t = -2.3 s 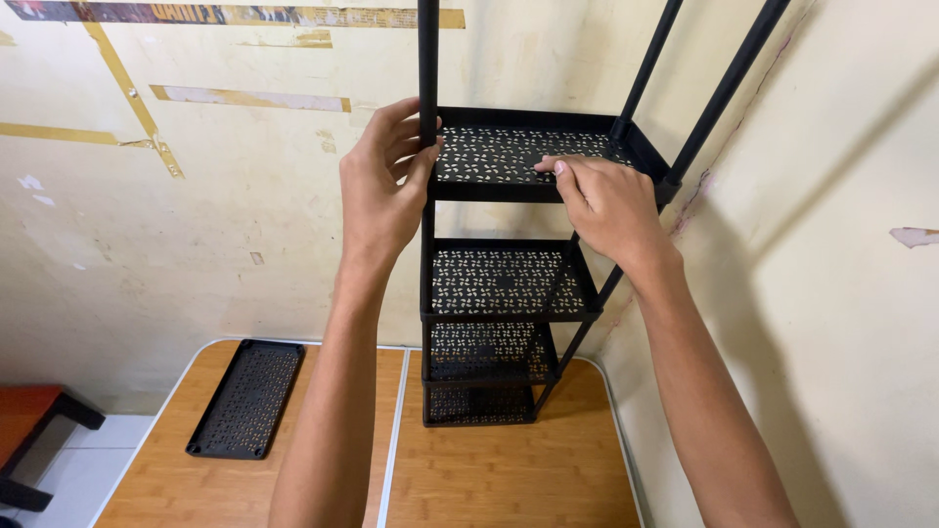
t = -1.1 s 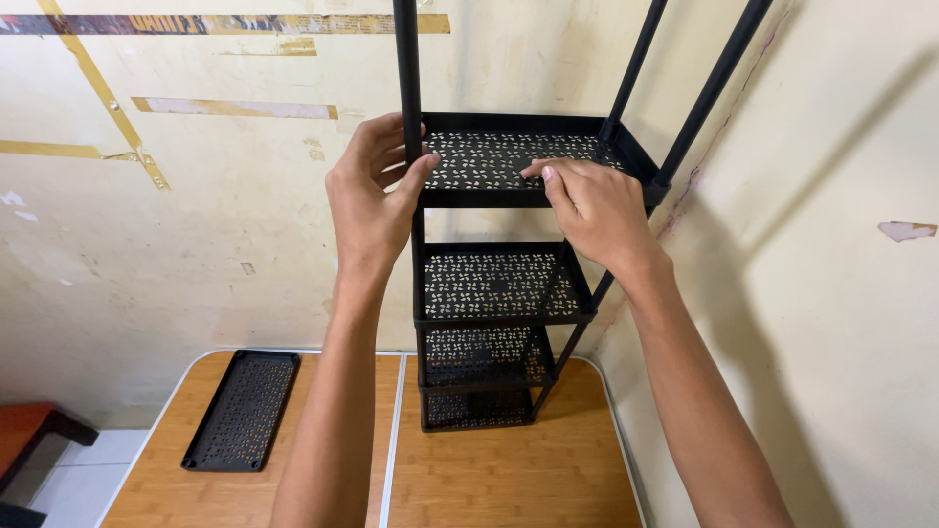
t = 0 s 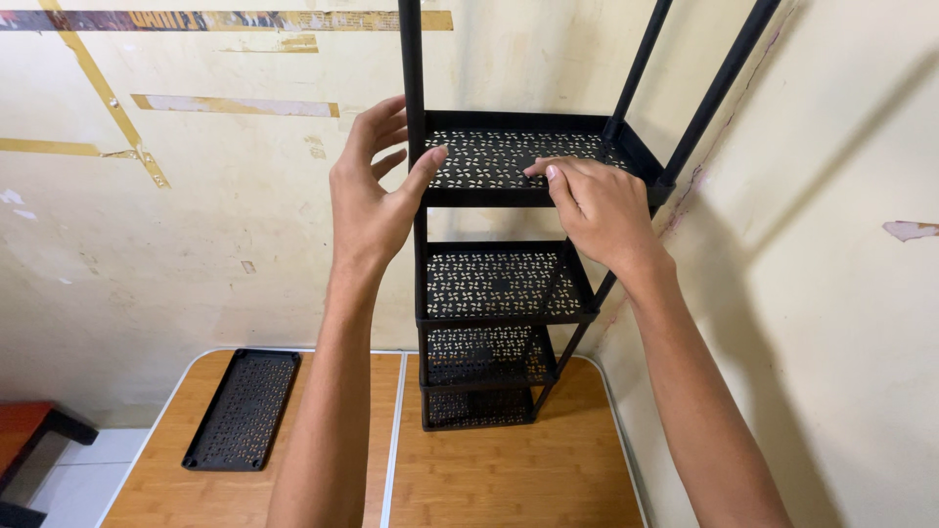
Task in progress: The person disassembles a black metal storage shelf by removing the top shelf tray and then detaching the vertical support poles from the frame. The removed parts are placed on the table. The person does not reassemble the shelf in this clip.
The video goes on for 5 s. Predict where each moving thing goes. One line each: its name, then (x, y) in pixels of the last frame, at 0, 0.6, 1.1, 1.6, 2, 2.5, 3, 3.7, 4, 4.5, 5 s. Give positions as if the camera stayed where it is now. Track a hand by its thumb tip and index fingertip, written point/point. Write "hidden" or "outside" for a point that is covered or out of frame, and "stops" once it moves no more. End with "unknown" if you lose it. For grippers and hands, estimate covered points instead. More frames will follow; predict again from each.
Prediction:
black support pole: (414, 81) (411, 81) (414, 80) (407, 79) (409, 82) (405, 83) (408, 72) (409, 74) (409, 64) (400, 58) (368, 110)
left hand: (433, 152)/(404, 103) (435, 151)/(396, 96) (430, 154)/(409, 107) (434, 149)/(391, 98) (431, 148)/(403, 99) (432, 146)/(404, 100) (424, 150)/(405, 112) (429, 145)/(408, 115) (431, 140)/(409, 110) (425, 135)/(406, 114) (374, 217)/(373, 190)
right hand: (553, 167)/(535, 176) (552, 164)/(533, 173) (551, 168)/(534, 175) (550, 168)/(533, 174) (552, 168)/(532, 174) (550, 168)/(530, 174) (547, 170)/(532, 169) (521, 181)/(506, 175) (516, 177)/(503, 179) (509, 181)/(495, 170) (402, 230)/(376, 173)

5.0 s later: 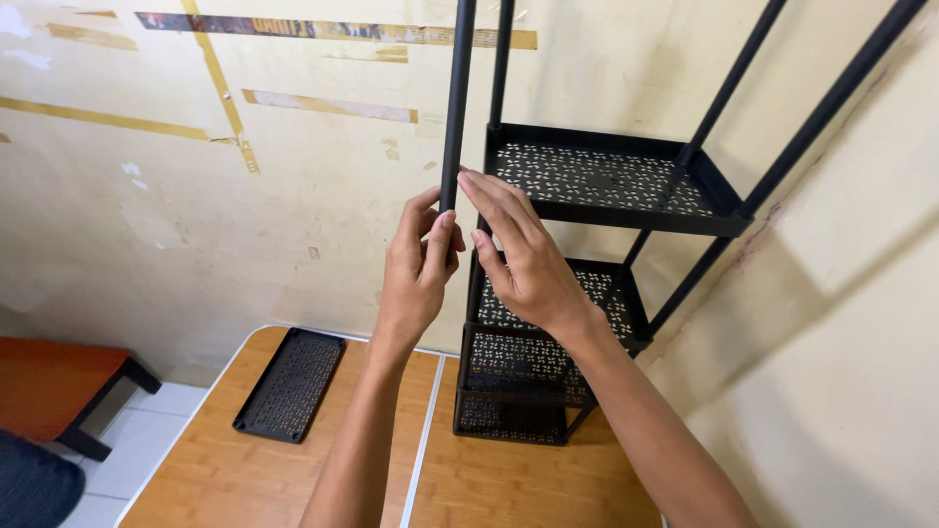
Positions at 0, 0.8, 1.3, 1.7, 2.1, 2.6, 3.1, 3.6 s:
black support pole: (456, 114) (290, 247) (241, 298) (249, 321) (280, 344) (313, 365) (316, 367) (302, 350)
left hand: (447, 215)/(450, 190) (272, 314)/(261, 290) (218, 353)/(211, 334) (228, 364)/(222, 346) (265, 379)/(260, 367) (294, 398)/(291, 388) (299, 400)/(299, 390) (284, 373)/(284, 363)
right hand: (474, 230)/(460, 174) (306, 280)/(287, 229) (273, 278)/(264, 235) (279, 293)/(272, 261) (306, 332)/(298, 303) (322, 384)/(312, 359) (318, 396)/(315, 368) (313, 365)/(307, 341)

